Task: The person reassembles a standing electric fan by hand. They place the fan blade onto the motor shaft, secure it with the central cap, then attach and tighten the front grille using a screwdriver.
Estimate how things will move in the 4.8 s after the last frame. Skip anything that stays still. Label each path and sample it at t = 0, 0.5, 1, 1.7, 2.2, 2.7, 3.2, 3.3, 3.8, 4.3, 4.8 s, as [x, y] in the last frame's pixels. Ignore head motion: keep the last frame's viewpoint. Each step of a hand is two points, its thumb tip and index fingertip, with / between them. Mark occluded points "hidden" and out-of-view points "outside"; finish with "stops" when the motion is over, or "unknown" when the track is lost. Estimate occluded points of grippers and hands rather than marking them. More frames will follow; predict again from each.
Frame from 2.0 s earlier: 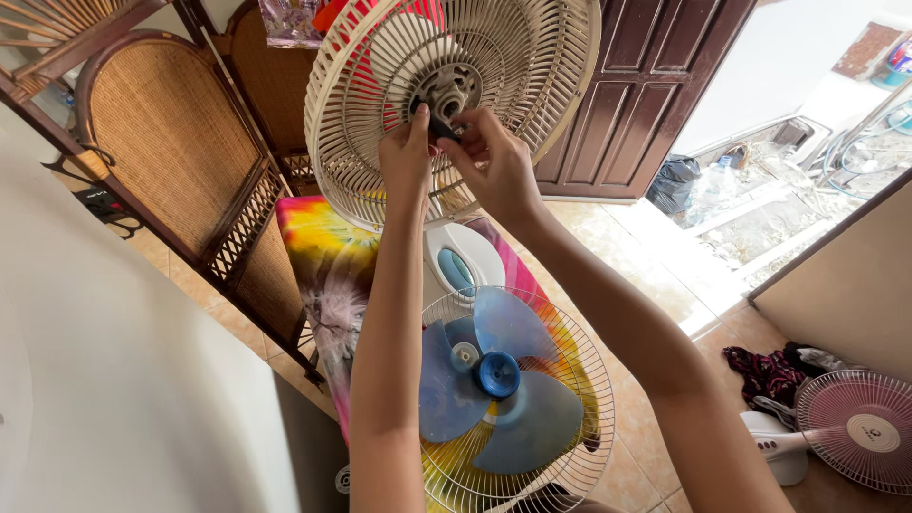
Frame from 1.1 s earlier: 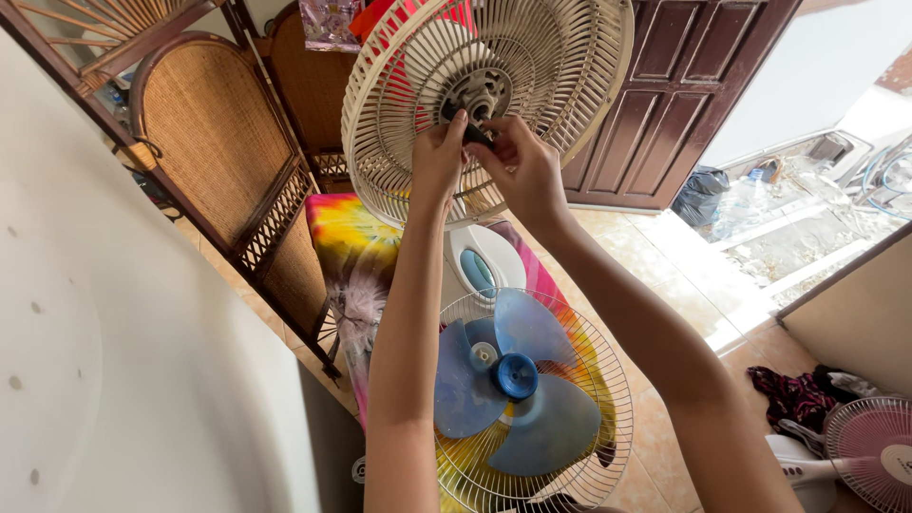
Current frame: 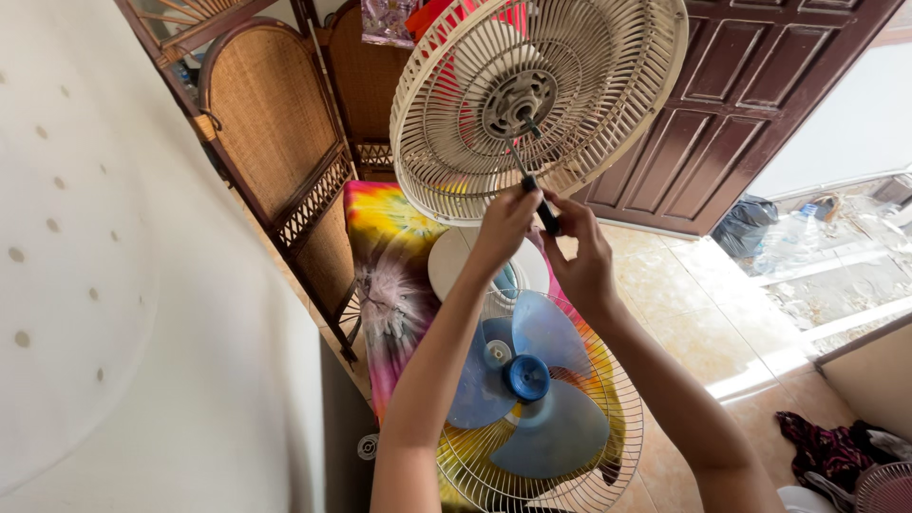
black-handled screwdriver: [536, 197] [546, 279] [540, 289] [569, 139] [553, 106] [547, 109] [549, 102] [548, 101] [540, 90] stops
left hand: [535, 194]/[550, 199] [544, 292]/[572, 277] [560, 283]/[552, 269] [422, 167]/[361, 136] [416, 193]/[386, 164] [417, 197]/[386, 167] [421, 195]/[395, 163] [422, 195]/[394, 163] [419, 201]/[387, 171] stops
right hand: [542, 232]/[558, 202] [557, 318]/[566, 289] [554, 321]/[555, 312] [581, 163]/[581, 154] [567, 120]/[571, 114] [554, 120]/[561, 102] [570, 81]/[567, 107] [569, 84]/[563, 112] [536, 95]/[554, 93] [538, 106]/[552, 93] [541, 104]/[551, 94]

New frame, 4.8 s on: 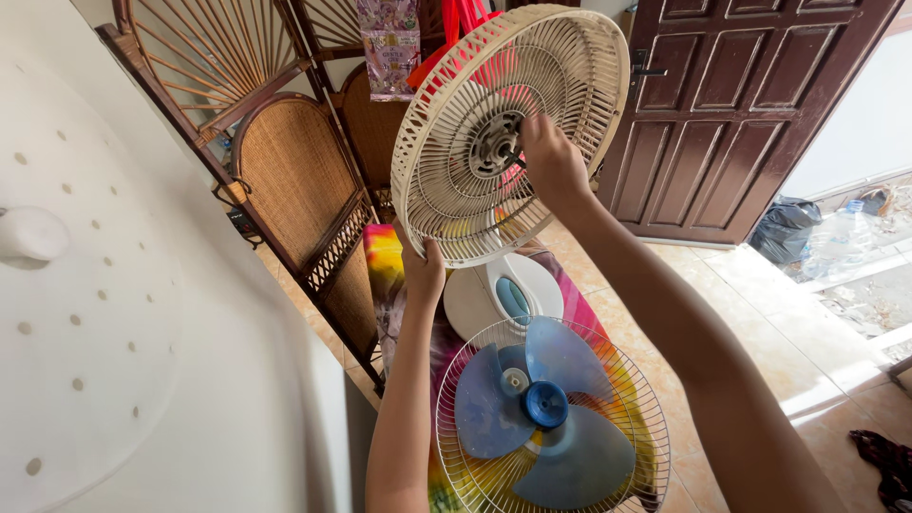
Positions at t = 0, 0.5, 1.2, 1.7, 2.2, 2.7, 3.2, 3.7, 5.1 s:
black-handled screwdriver: [523, 127] [527, 132] [554, 173] [556, 181] [540, 169] [528, 166] [523, 159] [527, 162] [525, 184]
left hand: [428, 241]/[396, 213] [427, 242]/[392, 214] [426, 240]/[405, 213] [495, 271]/[474, 257] [506, 251]/[528, 225] [511, 249]/[515, 224] stops
right hand: [526, 138]/[533, 129] [521, 137]/[534, 131] [551, 182]/[563, 173] [569, 172]/[569, 184] [541, 170]/[551, 169] [539, 168]/[545, 173] [527, 171]/[537, 161] [527, 171]/[538, 166] [521, 162]/[514, 175]

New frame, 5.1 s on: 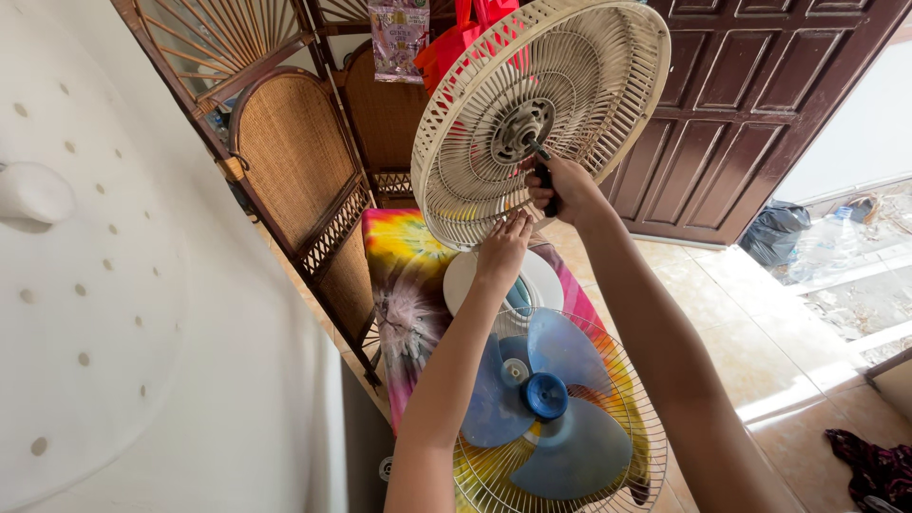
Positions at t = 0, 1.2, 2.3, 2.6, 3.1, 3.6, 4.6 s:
black-handled screwdriver: [544, 175] [567, 310] [584, 340] [559, 296] [534, 185] [527, 180] [520, 165]
left hand: [520, 236]/[527, 216] [553, 271]/[564, 268] [583, 310]/[591, 317] [523, 269]/[524, 261] [468, 232]/[430, 217] [459, 236]/[453, 231] [465, 237]/[464, 238]
right hand: [542, 152]/[534, 165] [571, 329]/[563, 315] [601, 337]/[573, 342] [569, 295]/[555, 310] [536, 196]/[535, 193] [523, 185]/[530, 176] [515, 165]/[528, 168]

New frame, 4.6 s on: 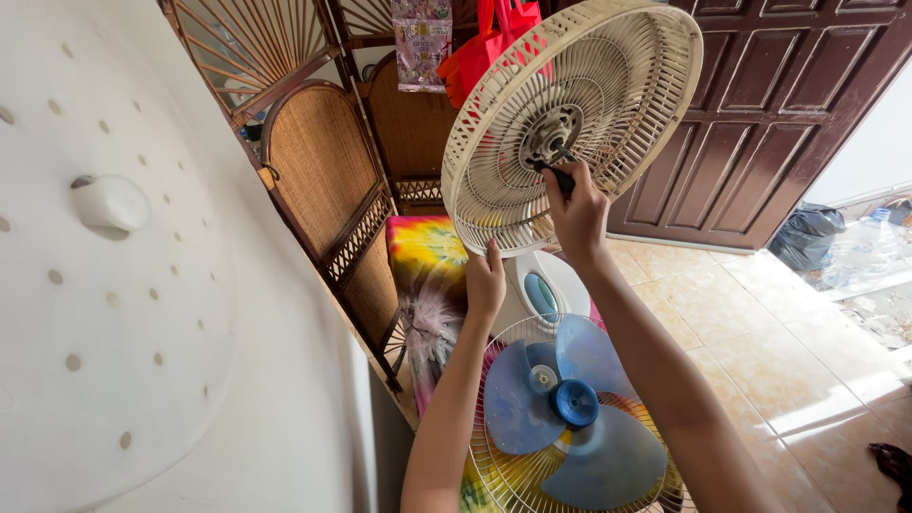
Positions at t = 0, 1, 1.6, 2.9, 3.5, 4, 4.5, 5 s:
black-handled screwdriver: [551, 171] [578, 192] [563, 176] [541, 165] [544, 168] [577, 187] [589, 194] [601, 267]
left hand: [494, 243]/[492, 244] [493, 245]/[488, 242] [495, 246]/[491, 246] [494, 246]/[493, 248] [493, 246]/[490, 245] [494, 239]/[479, 229] [555, 174]/[556, 193] [596, 258]/[595, 259]
right hand: [547, 171]/[560, 174] [580, 196]/[590, 197] [554, 173]/[566, 177] [537, 182]/[545, 173] [543, 181]/[551, 176] [582, 194]/[590, 187] [600, 197]/[603, 197] [618, 286]/[605, 276]

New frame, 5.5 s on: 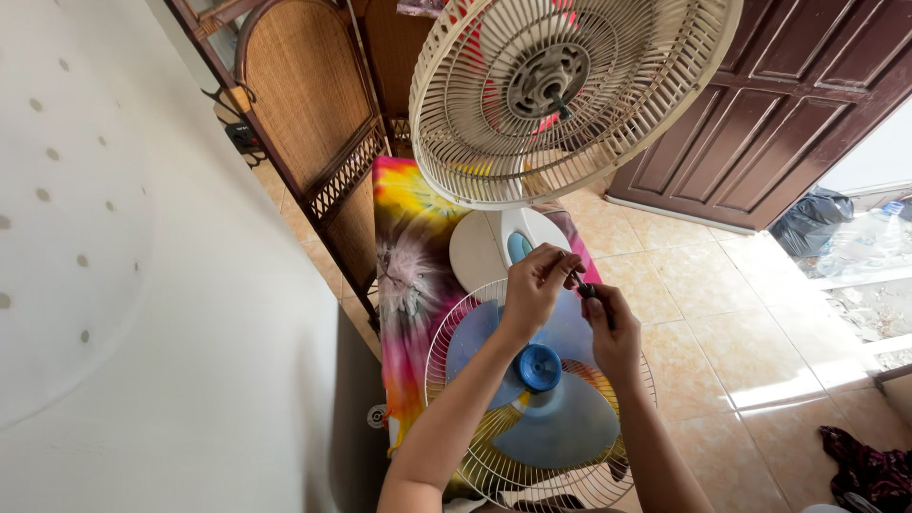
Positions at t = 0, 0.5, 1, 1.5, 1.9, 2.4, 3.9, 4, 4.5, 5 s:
black-handled screwdriver: [584, 288] [592, 302] [591, 310] [579, 300] [587, 352] [588, 355] [566, 386] stops
blue three-blade fan propeller: [539, 368] [539, 368] [539, 368] [539, 368] [539, 368] [545, 374] [585, 314] [590, 286] [547, 161] [527, 127]
left hand: [575, 260]/[579, 268] [590, 282]/[596, 280] [590, 287]/[600, 281] [554, 285]/[545, 267] [527, 340]/[516, 321] [513, 329]/[514, 319] [568, 317]/[567, 282] [550, 285]/[525, 240] [451, 186]/[404, 152] [441, 171]/[423, 145]
right hand: [593, 300]/[586, 292] [594, 311]/[598, 305] [589, 318]/[596, 312] [577, 310]/[580, 302] [581, 346]/[588, 339] [587, 358]/[597, 344] [608, 308]/[602, 276] [610, 299]/[609, 265] [541, 176]/[609, 122] [530, 158]/[590, 102]

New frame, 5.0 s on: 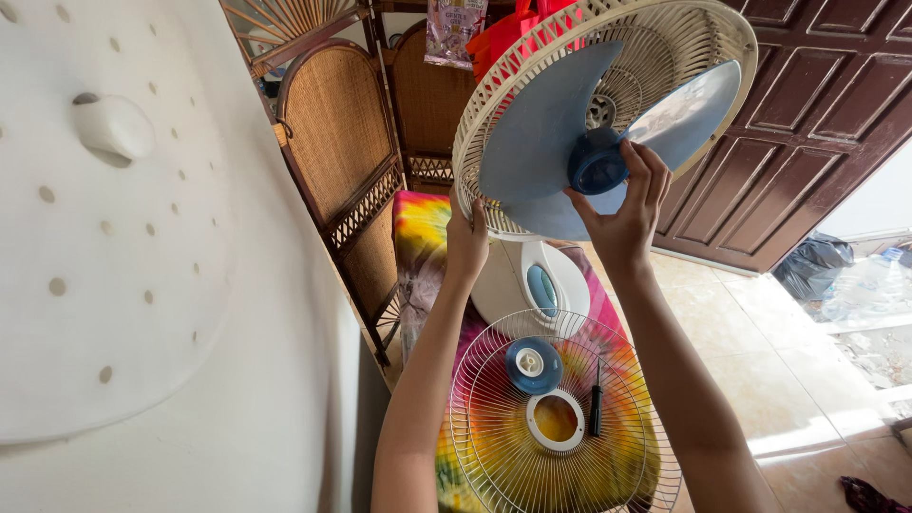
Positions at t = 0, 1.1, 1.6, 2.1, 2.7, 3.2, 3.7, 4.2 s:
blue three-blade fan propeller: [598, 164] [594, 162] [598, 170] [587, 159] [593, 159] [590, 156] [595, 153] [580, 158]
right hand: [565, 192]/[624, 144] [578, 200]/[625, 179] [573, 194]/[627, 154] [558, 180]/[611, 174] [561, 186]/[620, 143] [596, 150]/[591, 218] [568, 165]/[614, 161] [617, 126]/[593, 205]

